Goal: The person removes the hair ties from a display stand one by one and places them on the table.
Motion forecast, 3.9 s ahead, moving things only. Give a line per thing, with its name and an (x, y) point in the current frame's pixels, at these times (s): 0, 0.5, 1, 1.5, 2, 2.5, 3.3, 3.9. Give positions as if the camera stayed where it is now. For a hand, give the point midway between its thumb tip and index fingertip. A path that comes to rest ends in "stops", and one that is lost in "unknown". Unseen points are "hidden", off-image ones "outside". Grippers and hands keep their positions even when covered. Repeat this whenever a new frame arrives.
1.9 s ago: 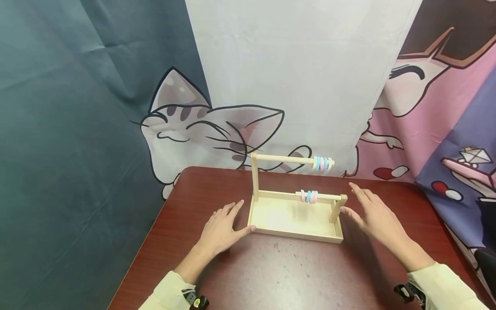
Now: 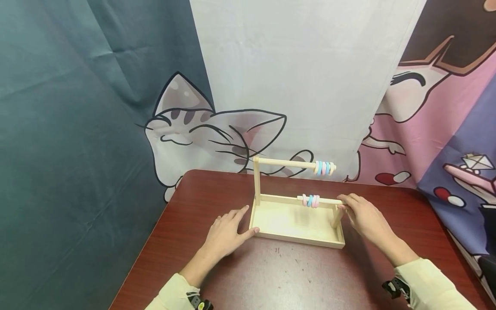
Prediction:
left hand: (253, 218) (256, 213) (263, 208) (270, 204) (280, 202) (287, 201) (298, 199) (304, 198)

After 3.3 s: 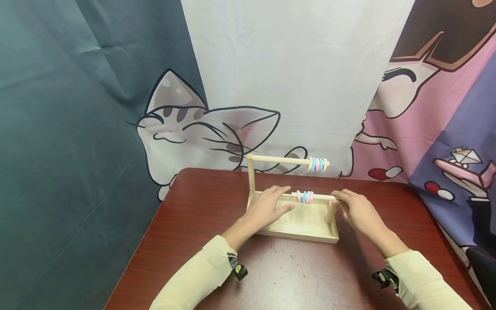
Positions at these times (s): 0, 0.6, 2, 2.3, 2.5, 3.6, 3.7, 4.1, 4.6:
pink hair tie: (298, 196) (298, 196) (298, 197) (296, 196) (294, 195) (277, 199) (275, 200) (270, 207) (264, 217)
left hand: (292, 196) (298, 195) (301, 195) (299, 195) (297, 194) (280, 198) (280, 199) (275, 207) (269, 219)

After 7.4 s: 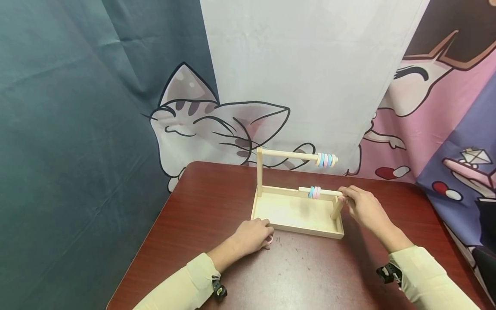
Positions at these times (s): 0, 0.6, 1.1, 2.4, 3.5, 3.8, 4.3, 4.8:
left hand: (269, 244) (279, 231) (282, 209) (293, 192) (306, 192) (309, 192) (313, 192) (314, 192)

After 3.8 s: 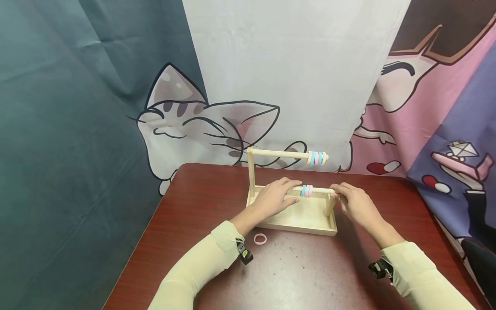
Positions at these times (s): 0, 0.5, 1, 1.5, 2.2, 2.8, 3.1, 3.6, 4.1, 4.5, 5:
blue hair tie: (303, 190) (303, 190) (303, 190) (298, 188) (288, 187) (281, 191) (278, 198) (280, 210) (281, 225) (280, 234) (278, 241)
left hand: (301, 191) (305, 190) (306, 191) (300, 189) (291, 189) (284, 193) (282, 198) (285, 213) (284, 228) (282, 238) (278, 242)

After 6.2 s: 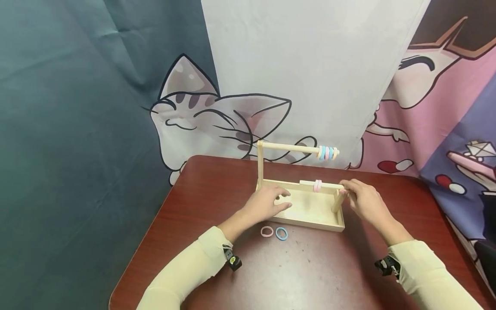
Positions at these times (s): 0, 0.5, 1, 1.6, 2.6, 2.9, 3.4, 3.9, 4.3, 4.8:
pink hair tie: (316, 185) (316, 185) (316, 185) (316, 187) (310, 185) (307, 185) (302, 184) (298, 185) (295, 187) (290, 192)
left hand: (291, 201) (302, 186) (312, 186) (319, 186) (312, 185) (309, 185) (304, 185) (298, 186) (295, 189) (291, 195)

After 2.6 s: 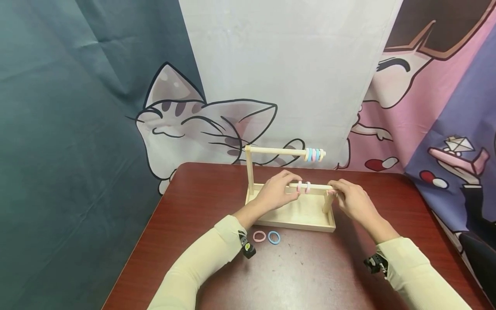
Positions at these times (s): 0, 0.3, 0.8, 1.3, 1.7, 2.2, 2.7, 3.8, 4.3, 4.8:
pink hair tie: (299, 187) (296, 187) (291, 186) (287, 187) (284, 189) (279, 195) (279, 201) (289, 219) (292, 226) (293, 233)
left hand: (301, 187) (298, 187) (293, 187) (288, 189) (285, 191) (281, 198) (280, 203) (291, 221) (294, 228) (289, 238)

